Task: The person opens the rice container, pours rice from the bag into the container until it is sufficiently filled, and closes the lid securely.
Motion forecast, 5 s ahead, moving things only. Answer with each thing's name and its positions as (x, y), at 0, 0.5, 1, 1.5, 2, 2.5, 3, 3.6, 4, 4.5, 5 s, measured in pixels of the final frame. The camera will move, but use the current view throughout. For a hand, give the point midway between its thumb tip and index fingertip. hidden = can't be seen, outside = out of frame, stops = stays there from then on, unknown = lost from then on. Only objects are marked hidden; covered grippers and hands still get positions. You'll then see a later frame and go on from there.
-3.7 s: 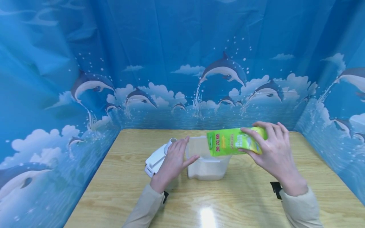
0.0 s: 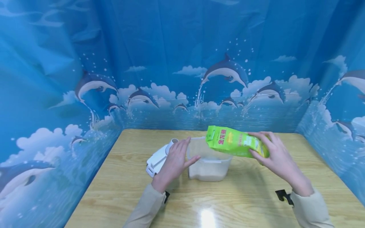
green rice bag: (236, 142) (239, 143) (258, 137) (259, 152) (257, 156) (253, 156) (255, 155) (261, 155) stops
right hand: (249, 143) (246, 145) (265, 139) (265, 150) (259, 151) (254, 158) (251, 160) (236, 145) (221, 148) unknown

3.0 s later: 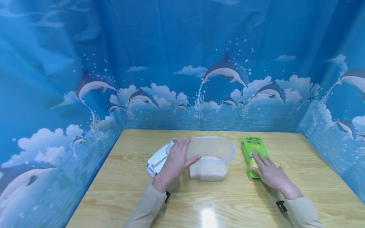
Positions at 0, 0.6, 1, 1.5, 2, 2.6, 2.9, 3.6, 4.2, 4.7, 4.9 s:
white lid with conical cap: (161, 158) (161, 158) (161, 158) (161, 158) (161, 158) (170, 157) (170, 157) (168, 152) (168, 144) (172, 138) (172, 135)
right hand: (252, 160) (236, 145) (221, 148) unknown

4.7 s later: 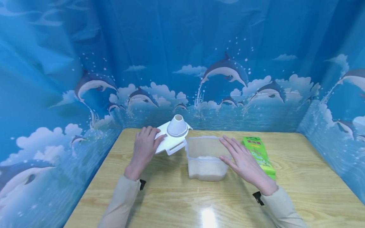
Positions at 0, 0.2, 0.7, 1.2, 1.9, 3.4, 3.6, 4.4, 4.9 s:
white lid with conical cap: (168, 137) (168, 135) (181, 137) (202, 141) (212, 146) (211, 148) stops
left hand: (162, 134) (161, 132) (172, 133) (193, 137) (206, 142) (204, 143) (204, 142) (190, 155) (190, 150)

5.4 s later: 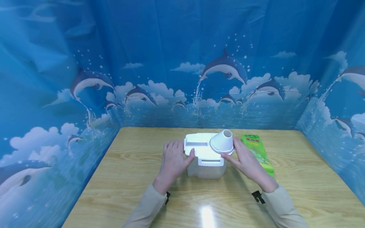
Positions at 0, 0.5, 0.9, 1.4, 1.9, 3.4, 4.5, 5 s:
left hand: (189, 149) (190, 145) (197, 143) (197, 144) (197, 143) (197, 143) (188, 143) (183, 143)
right hand: (225, 144) (225, 144) (225, 145) (232, 148) (231, 152) (230, 153) (226, 145) (227, 146)

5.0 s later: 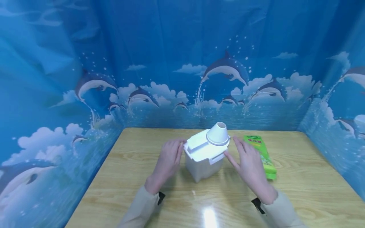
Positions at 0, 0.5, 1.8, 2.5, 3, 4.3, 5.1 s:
left hand: (184, 143) (190, 139) (191, 153) (193, 149) (192, 150) stops
right hand: (229, 146) (223, 156) (220, 139) (220, 141) (220, 142) (220, 142) (219, 152)

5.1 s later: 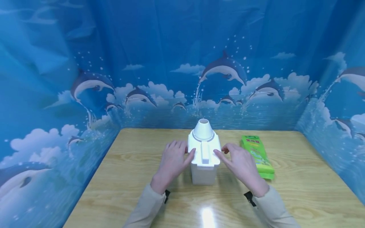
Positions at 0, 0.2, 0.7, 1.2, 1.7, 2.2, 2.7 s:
translucent plastic rice container: (204, 174) (204, 174) (204, 174) (204, 174) (204, 174) (203, 174) (203, 165)
white lid with conical cap: (204, 146) (203, 146) (203, 145) (204, 145) (204, 145) (203, 145) (204, 138)

